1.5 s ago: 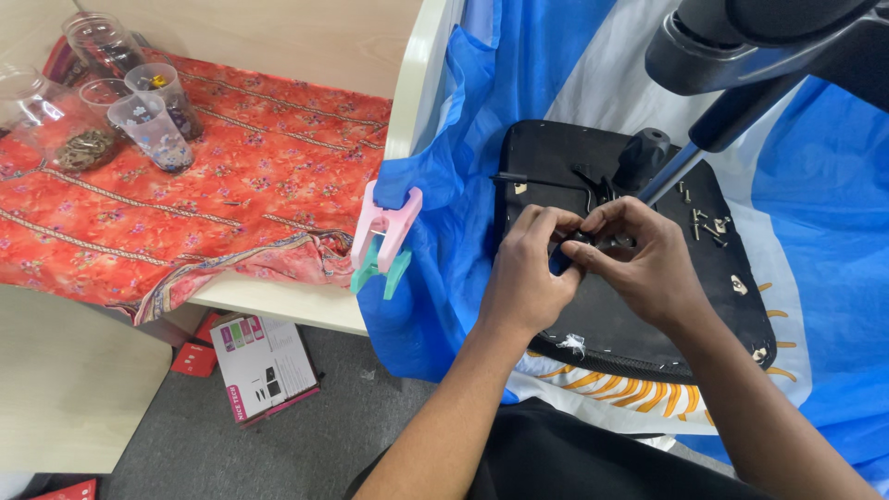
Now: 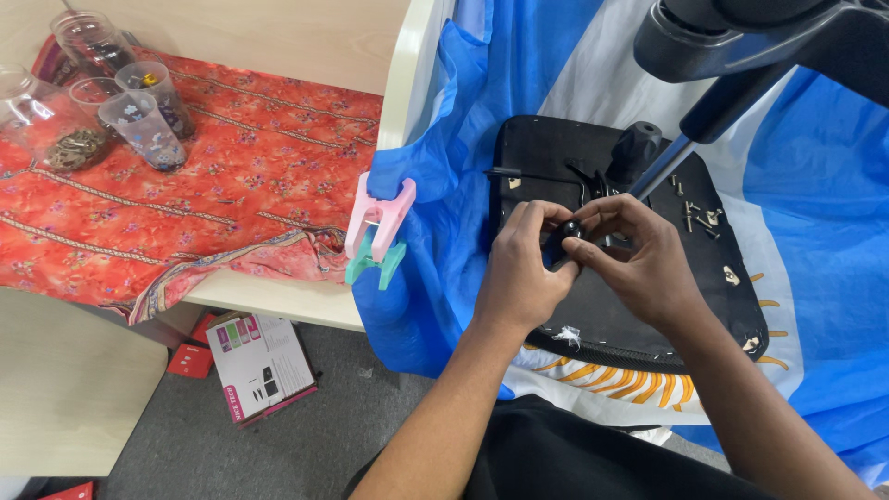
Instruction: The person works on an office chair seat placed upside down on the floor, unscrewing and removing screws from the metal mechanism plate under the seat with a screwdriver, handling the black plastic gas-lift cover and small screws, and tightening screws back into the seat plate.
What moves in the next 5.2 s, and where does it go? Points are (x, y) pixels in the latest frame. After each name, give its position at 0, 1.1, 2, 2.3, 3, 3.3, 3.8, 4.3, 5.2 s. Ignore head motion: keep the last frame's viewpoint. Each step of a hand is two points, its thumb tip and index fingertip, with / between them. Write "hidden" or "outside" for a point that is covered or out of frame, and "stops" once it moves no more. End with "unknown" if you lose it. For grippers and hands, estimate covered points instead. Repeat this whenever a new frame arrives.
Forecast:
screwdriver with black and blue handle: (561, 240) (560, 241) (554, 241) (554, 236) (557, 241) (557, 235) (552, 236) (542, 233) (541, 234)
left hand: (579, 253)/(565, 217) (573, 256)/(563, 216) (568, 256)/(555, 216) (567, 250)/(552, 213) (574, 263)/(558, 216) (567, 254)/(559, 205) (560, 252)/(551, 198) (552, 243)/(535, 200) (552, 249)/(543, 210)
right hand: (570, 248)/(581, 223) (568, 248)/(580, 223) (560, 247)/(575, 223) (566, 245)/(575, 219) (569, 238)/(579, 222) (571, 244)/(582, 221) (570, 238)/(579, 219) (557, 240)/(562, 209) (550, 238)/(562, 210)

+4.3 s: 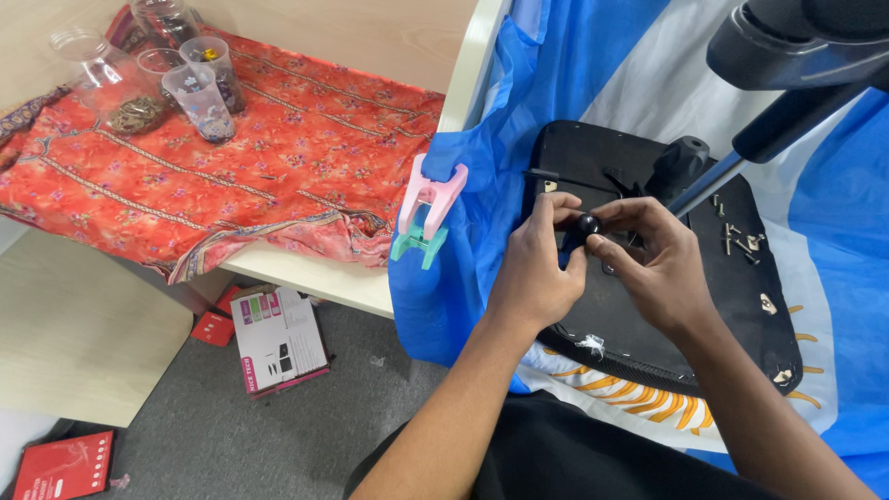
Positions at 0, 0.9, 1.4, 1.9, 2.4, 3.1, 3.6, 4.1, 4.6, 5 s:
screwdriver with black and blue handle: (576, 236) (575, 237) (584, 241) (585, 249) (598, 253) (593, 250) stops
left hand: (586, 247)/(574, 202) (585, 254)/(580, 213) (592, 255)/(595, 215) (600, 264)/(597, 217) (607, 268)/(611, 223) (612, 265)/(597, 223) (606, 252)/(594, 218) (605, 249)/(589, 209) (614, 249)/(602, 211) (619, 255)/(607, 220)
right hand: (590, 244)/(599, 215) (584, 242)/(599, 216) (599, 245)/(609, 222) (605, 246)/(612, 228) (609, 245)/(624, 229) (605, 248)/(611, 231) (613, 240)/(619, 221) (598, 239)/(615, 228) (605, 241)/(617, 228) (606, 241)/(617, 232)

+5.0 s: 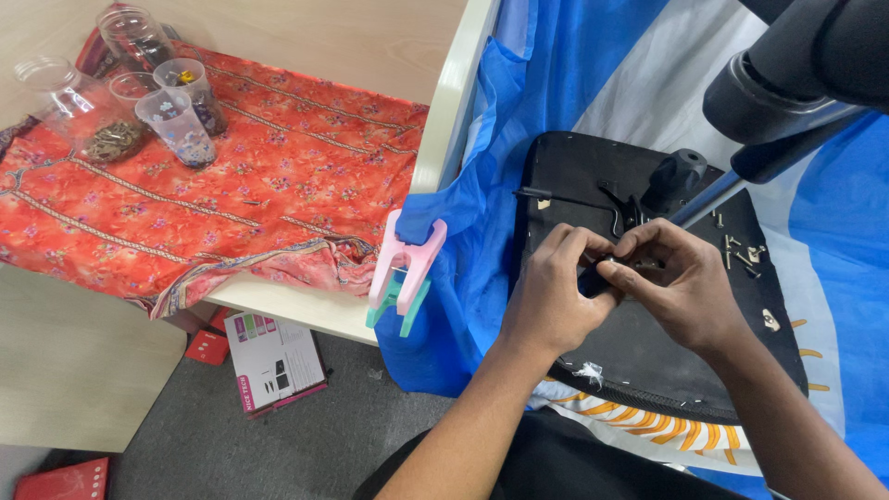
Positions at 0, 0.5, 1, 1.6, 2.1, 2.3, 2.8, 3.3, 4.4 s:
screwdriver with black and blue handle: (593, 276) (603, 282) (603, 278) (595, 278) (593, 286) (593, 289) (587, 292) (580, 291) (587, 294)
left hand: (622, 289)/(608, 252) (631, 294)/(608, 251) (627, 293)/(606, 258) (626, 292)/(602, 249) (628, 297)/(596, 257) (626, 303)/(598, 266) (614, 304)/(590, 273) (610, 304)/(586, 268) (609, 308)/(604, 262)
right hand: (607, 272)/(618, 261) (622, 289)/(629, 268) (626, 286)/(637, 272) (612, 280)/(621, 262) (608, 282)/(613, 267) (600, 285)/(613, 272) (597, 288)/(614, 278) (592, 288)/(606, 276) (595, 279)/(613, 273)

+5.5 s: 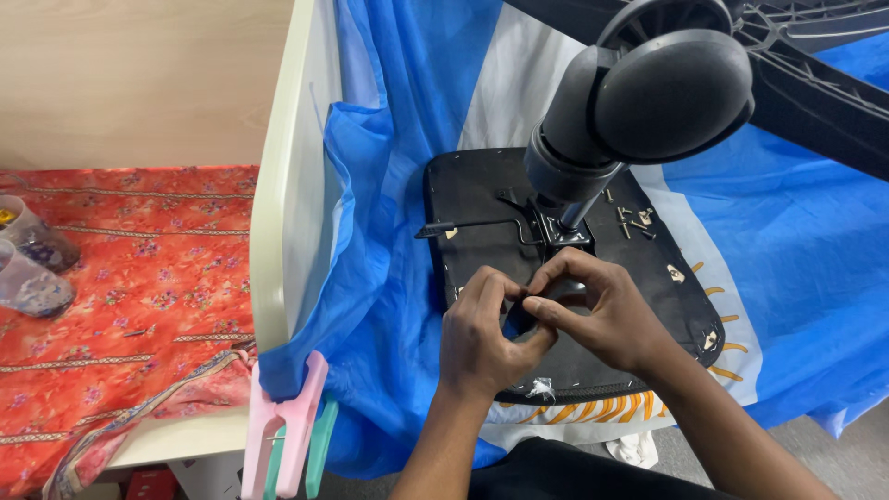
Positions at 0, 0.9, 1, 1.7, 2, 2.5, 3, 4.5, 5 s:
screwdriver with black and blue handle: (520, 315) (519, 328) (520, 328) (522, 319) (527, 312) (529, 313) (531, 313) (550, 322) (608, 314)
left hand: (550, 321)/(516, 301) (554, 323)/(521, 297) (556, 319)/(520, 295) (567, 314)/(526, 299) (554, 306)/(523, 288) (540, 314)/(510, 291) (537, 314)/(511, 281) (538, 344)/(525, 300) (605, 323)/(625, 289)
right hand: (530, 308)/(536, 296) (519, 315)/(545, 304) (518, 315)/(551, 311) (528, 316)/(549, 305) (536, 310)/(533, 287) (525, 314)/(527, 290) (525, 310)/(529, 290) (529, 324)/(543, 301) (645, 262)/(628, 276)

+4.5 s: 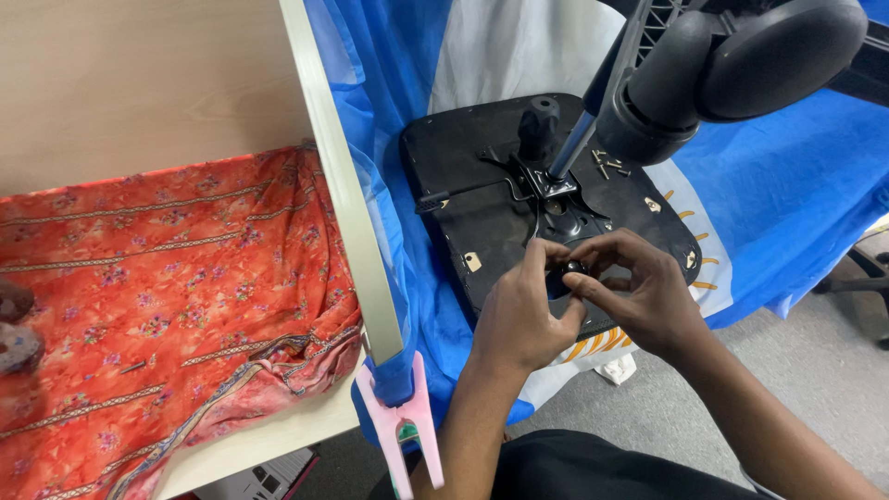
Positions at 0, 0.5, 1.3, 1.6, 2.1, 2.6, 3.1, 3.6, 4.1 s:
screwdriver with black and blue handle: (564, 276) (621, 254) (537, 264) (538, 268) (543, 266) (558, 301) stops
small dark screw: hidden hidden hidden hidden (610, 179) (490, 254) (469, 262) stops
left hand: (585, 301)/(563, 261) (634, 268)/(648, 234) (582, 280)/(591, 257) (582, 285)/(587, 263) (575, 290)/(587, 258) (475, 268)/(468, 253) (470, 268)/(467, 260) (467, 266)/(464, 262) (463, 267)/(461, 260)
right hand: (572, 284)/(577, 259) (651, 204)/(635, 220) (620, 197)/(610, 187) (604, 202)/(599, 178) (610, 181)/(608, 160) (496, 253)/(488, 241) (481, 262)/(469, 252) (475, 269)/(467, 258) (474, 265)/(478, 265)

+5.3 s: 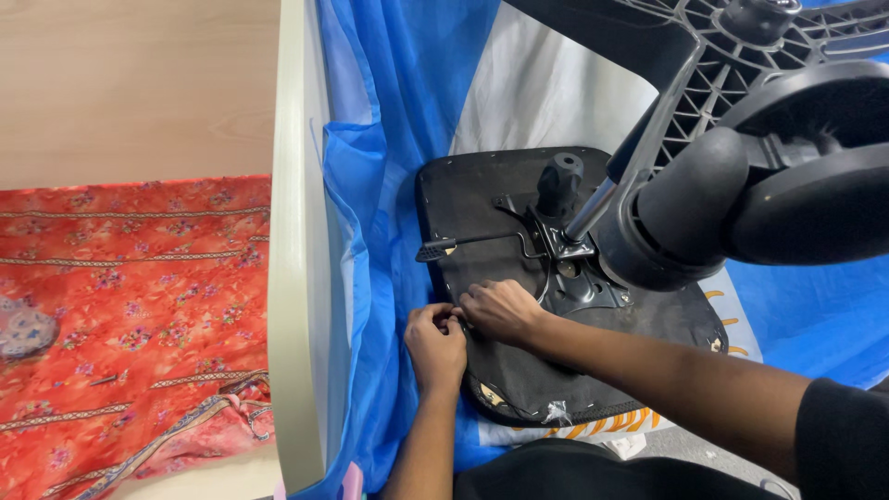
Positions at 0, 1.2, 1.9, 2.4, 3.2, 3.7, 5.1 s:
screwdriver with black and blue handle: (555, 369) (555, 369) (555, 369) (555, 369) (555, 369) (555, 369) (536, 335)
left hand: (452, 316)/(450, 309) (475, 320)/(457, 311) (471, 321)/(461, 309) (469, 319)/(458, 303) (473, 319)/(463, 311) (465, 316)/(464, 307) (475, 314)/(468, 307)
right hand: (457, 314)/(476, 306) (461, 308)/(477, 297) (471, 318)/(477, 293) (467, 311)/(476, 305) (469, 313)/(479, 309) (470, 312)/(475, 306) (539, 360)/(557, 330)

